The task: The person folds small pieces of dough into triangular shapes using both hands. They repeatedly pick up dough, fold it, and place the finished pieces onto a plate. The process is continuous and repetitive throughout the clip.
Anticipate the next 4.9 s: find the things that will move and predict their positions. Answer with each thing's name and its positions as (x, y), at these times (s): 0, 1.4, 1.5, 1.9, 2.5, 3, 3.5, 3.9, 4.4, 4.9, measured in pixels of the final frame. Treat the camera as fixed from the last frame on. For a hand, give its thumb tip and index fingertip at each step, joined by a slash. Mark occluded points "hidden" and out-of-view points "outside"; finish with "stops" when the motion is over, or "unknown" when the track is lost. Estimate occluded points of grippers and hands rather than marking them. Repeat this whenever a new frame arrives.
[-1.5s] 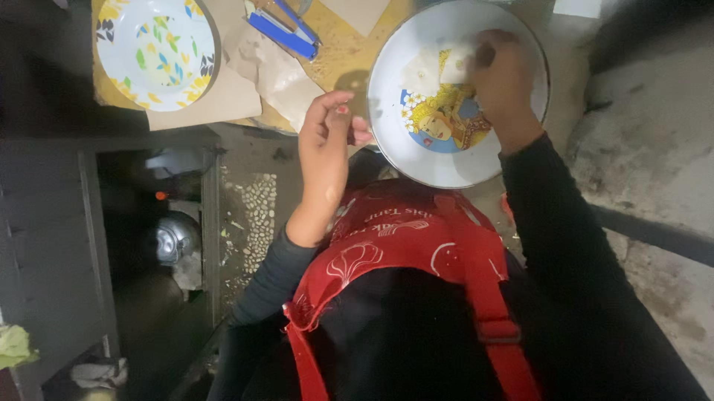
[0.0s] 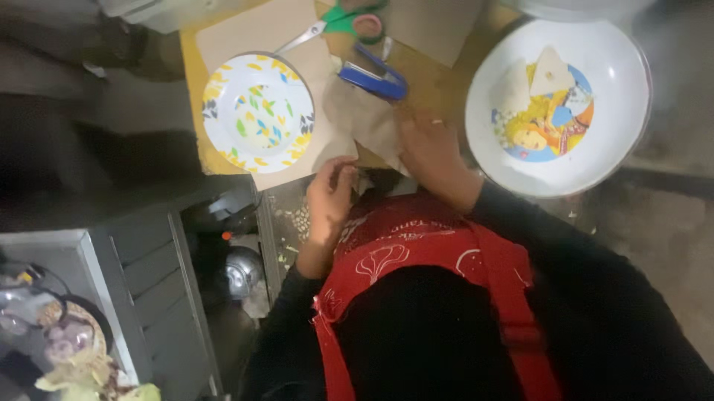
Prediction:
brown wrapping paper sheet: (374, 120) (406, 115) (406, 120) (401, 116) (392, 81) (325, 11) outside outside (322, 61) (394, 111)
left hand: (348, 168)/(349, 157) (389, 117)/(385, 71) (383, 117)/(384, 79) (380, 124)/(386, 88) (351, 112)/(353, 76) (306, 28)/(366, 12) outside (149, 16)/outside (295, 35)/outside (345, 14)/outside
right hand: (402, 146)/(402, 118) (429, 155)/(417, 121) (424, 151)/(417, 117) (414, 123)/(416, 91) (426, 87)/(428, 77) (366, 109)/(366, 52) (360, 135)/(344, 82) (353, 12)/outside (370, 53)/outside (409, 99)/(381, 49)

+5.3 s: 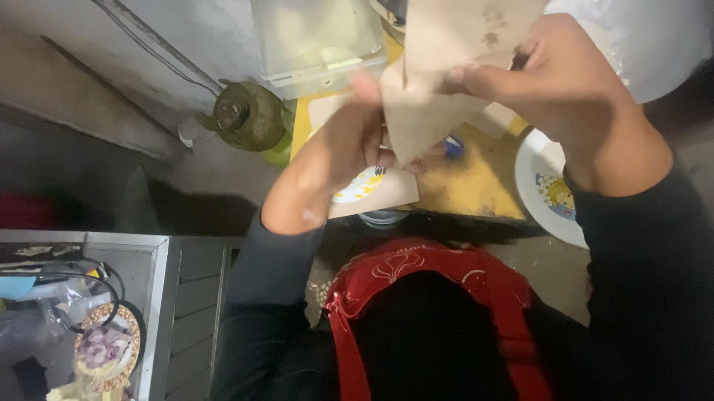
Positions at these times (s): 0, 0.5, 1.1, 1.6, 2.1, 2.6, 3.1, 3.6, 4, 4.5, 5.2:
brown wrapping paper sheet: (446, 61) (424, 105) (424, 97) (441, 106) (471, 92) (443, 72) (432, 79) (433, 88) (436, 92) (463, 99) (441, 161)
small piece of dough: hidden hidden hidden hidden hidden hidden hidden hidden (579, 43) (518, 63) (516, 113)
left hand: (389, 86)/(438, 89) (433, 153)/(455, 148) (431, 136)/(447, 134) (429, 167)/(445, 173) (469, 157)/(485, 151) (458, 116)/(468, 107) (449, 119)/(456, 115) (452, 128)/(461, 123) (448, 136)/(458, 128) (460, 153)/(477, 132) (430, 201)/(443, 207)
right hand: (463, 81)/(449, 75) (446, 103)/(440, 102) (460, 119)/(453, 88) (476, 101)/(496, 67) (503, 78)/(506, 63) (560, 66)/(566, 51) (535, 68)/(529, 57) (525, 74)/(530, 66) (573, 24)/(563, 23) (518, 64)/(507, 56) (527, 90)/(515, 124)

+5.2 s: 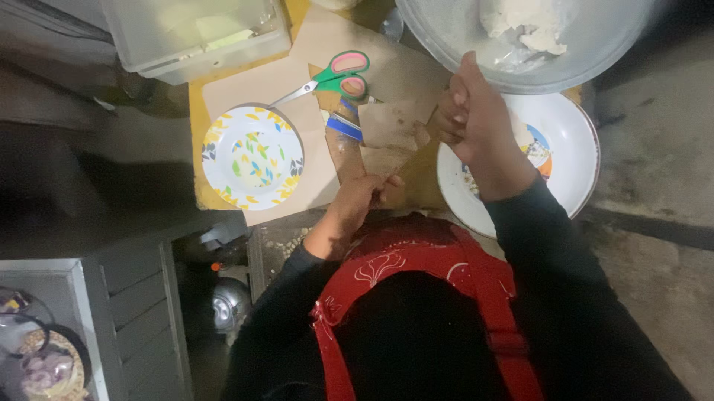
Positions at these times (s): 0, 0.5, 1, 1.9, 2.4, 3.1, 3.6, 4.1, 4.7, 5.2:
brown wrapping paper sheet: (390, 134) (382, 125) (385, 122) (394, 110) (400, 117) (404, 121) (399, 121) (397, 86) (401, 85) (394, 106)
small piece of dough: (456, 92) (461, 114) (482, 94) (445, 104) (420, 111) hidden hidden hidden hidden hidden
left hand: (383, 180)/(396, 184) (380, 176)/(392, 168) (384, 167)/(396, 162) (389, 167)/(400, 152) (396, 177)/(412, 160) (416, 183)/(424, 159) (421, 177)/(434, 162) (395, 144)/(409, 112) (371, 118)/(369, 135) (360, 137)/(361, 109)
right hand: (472, 54)/(461, 98) (463, 74)/(444, 76) (501, 51)/(474, 93) (472, 76)/(464, 111) (431, 116)/(423, 92) (422, 155)/(413, 143) (415, 161)/(401, 158) (418, 138)/(411, 101) (406, 114)/(399, 91) (431, 99)/(407, 94)

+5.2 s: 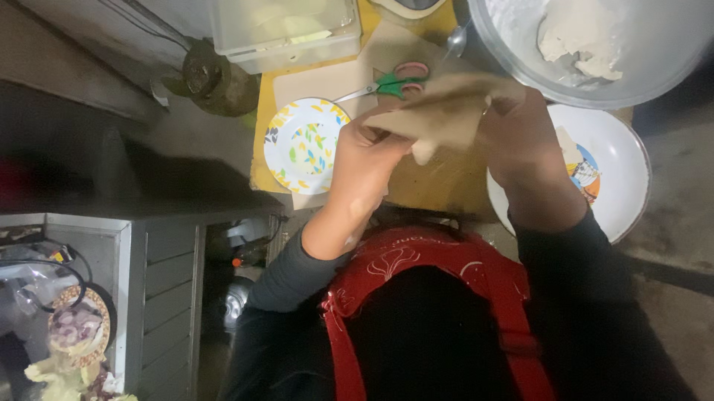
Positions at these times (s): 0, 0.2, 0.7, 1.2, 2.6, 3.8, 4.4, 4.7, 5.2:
brown wrapping paper sheet: (446, 111) (448, 100) (444, 139) (439, 155) (430, 158) (438, 121) (440, 124) (437, 129) (445, 170)
left hand: (413, 135)/(417, 109) (412, 122)/(419, 121) (409, 140)/(429, 106) (413, 155)/(423, 108) (397, 137)/(422, 127) (407, 152)/(418, 142) (416, 143)/(424, 133) (407, 143)/(421, 139) (399, 153)/(424, 134)
right hand: (480, 110)/(458, 104) (472, 110)/(456, 109) (488, 133)/(464, 95) (470, 126)/(465, 114) (461, 152)/(462, 136) (471, 131)/(463, 125) (457, 134)/(452, 121) (466, 136)/(461, 127) (476, 146)/(466, 133)

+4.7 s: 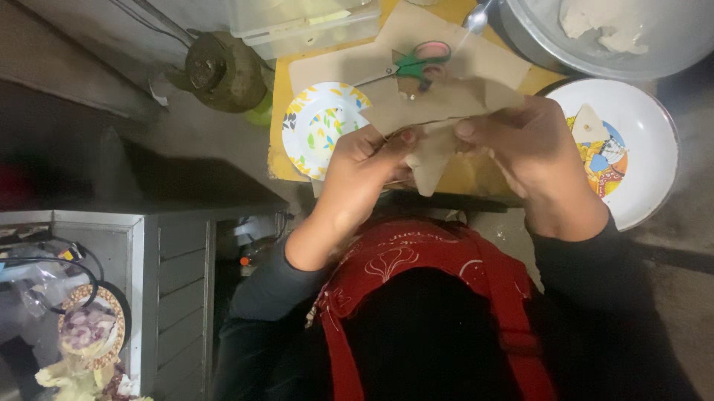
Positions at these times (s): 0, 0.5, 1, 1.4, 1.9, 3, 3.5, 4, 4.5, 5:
brown wrapping paper sheet: (437, 123) (447, 164) (444, 171) (427, 157) (419, 117) (423, 148) (419, 145) (426, 122) (456, 111) (449, 112)
left hand: (408, 137)/(421, 133) (400, 148)/(425, 127) (411, 155)/(408, 136) (402, 149)/(417, 129) (401, 147)/(408, 121) (412, 170)/(406, 119) (425, 165)/(414, 122) (427, 139)/(421, 99) (451, 139)/(436, 54) (447, 130)/(440, 109)
right hand: (467, 129)/(461, 120) (477, 139)/(467, 126) (468, 154)/(458, 137) (458, 149)/(449, 138) (447, 163)/(425, 158) (441, 171)/(445, 149) (447, 157)/(450, 136) (541, 88)/(534, 82) (485, 128)/(471, 91) (469, 125)/(460, 105)

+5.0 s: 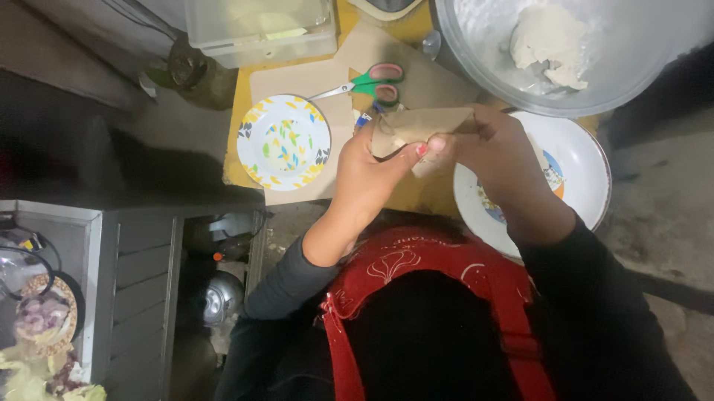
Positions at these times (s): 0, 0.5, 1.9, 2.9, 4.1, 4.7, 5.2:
brown wrapping paper sheet: (422, 131) (420, 145) (419, 138) (429, 149) (421, 143) (421, 149) (418, 135)
left hand: (419, 148)/(414, 128) (418, 150)/(419, 138) (403, 147)/(406, 116) (401, 159)/(410, 130) (408, 158)/(406, 137) (411, 160)/(409, 144) (399, 142)/(395, 127)
right hand: (439, 145)/(435, 124) (433, 151)/(431, 139) (438, 146)/(431, 127) (449, 142)/(433, 139) (428, 151)/(429, 131) (427, 151)/(425, 148) (428, 155)/(421, 129)

